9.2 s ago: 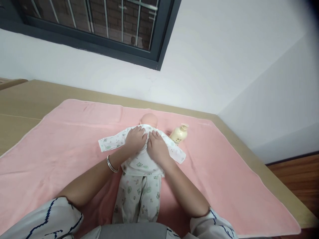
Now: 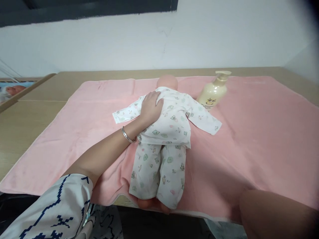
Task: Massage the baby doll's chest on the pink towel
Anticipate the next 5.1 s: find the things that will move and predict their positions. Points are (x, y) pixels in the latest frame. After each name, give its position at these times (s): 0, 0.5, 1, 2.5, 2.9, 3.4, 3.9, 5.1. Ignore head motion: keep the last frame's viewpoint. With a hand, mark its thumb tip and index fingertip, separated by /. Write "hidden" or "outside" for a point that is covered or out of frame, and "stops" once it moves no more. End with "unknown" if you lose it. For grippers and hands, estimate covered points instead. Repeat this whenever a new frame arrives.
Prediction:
left hand: (161, 98)/(163, 92) (161, 98)/(162, 93) (162, 99)/(162, 94) (162, 99)/(163, 93) (161, 99)/(162, 93) (162, 99)/(164, 94) (198, 72)/(195, 90) (176, 68)/(197, 74)

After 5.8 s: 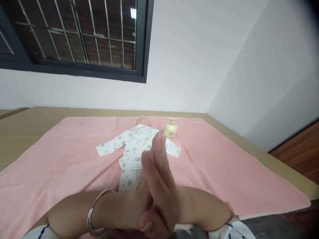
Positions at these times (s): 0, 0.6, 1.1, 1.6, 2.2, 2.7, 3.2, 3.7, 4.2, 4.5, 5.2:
right hand: (115, 235)/(134, 152) (140, 136)/(137, 128) (141, 137)/(143, 130) (138, 139)/(136, 132) (142, 135)/(144, 132) (143, 136)/(142, 133) (144, 135)/(140, 131) (145, 133)/(143, 129) (145, 132)/(147, 129) (144, 133)/(144, 132) (144, 133)/(144, 133)

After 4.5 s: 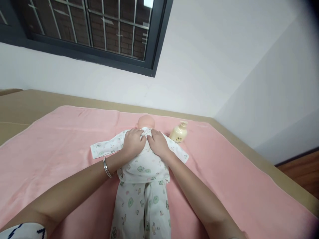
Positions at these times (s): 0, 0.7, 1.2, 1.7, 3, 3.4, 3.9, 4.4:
left hand: (143, 135)/(144, 132) (144, 135)/(143, 134) (145, 135)/(143, 131) (143, 136)/(142, 129) (146, 141)/(148, 133) (144, 138)/(146, 131) (142, 136)/(141, 129) (141, 134)/(141, 128)
right hand: (148, 134)/(148, 133) (149, 135)/(148, 134) (149, 136)/(147, 133) (147, 136)/(146, 130) (151, 135)/(149, 132) (149, 136)/(146, 133) (152, 135)/(150, 133) (150, 135)/(148, 126)

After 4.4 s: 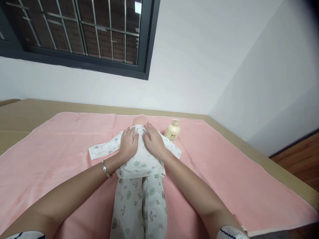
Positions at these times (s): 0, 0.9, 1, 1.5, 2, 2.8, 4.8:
left hand: (136, 133)/(137, 127) (140, 133)/(139, 128) (143, 135)/(141, 129) (159, 111)/(165, 117) (164, 111)/(168, 118) (147, 136)/(152, 139) (132, 134)/(152, 130)
right hand: (144, 133)/(142, 125) (165, 128)/(155, 117) (180, 123)/(170, 110) (191, 125)/(185, 113) (179, 128)/(174, 122) (169, 130)/(173, 117) (100, 209)/(105, 161)

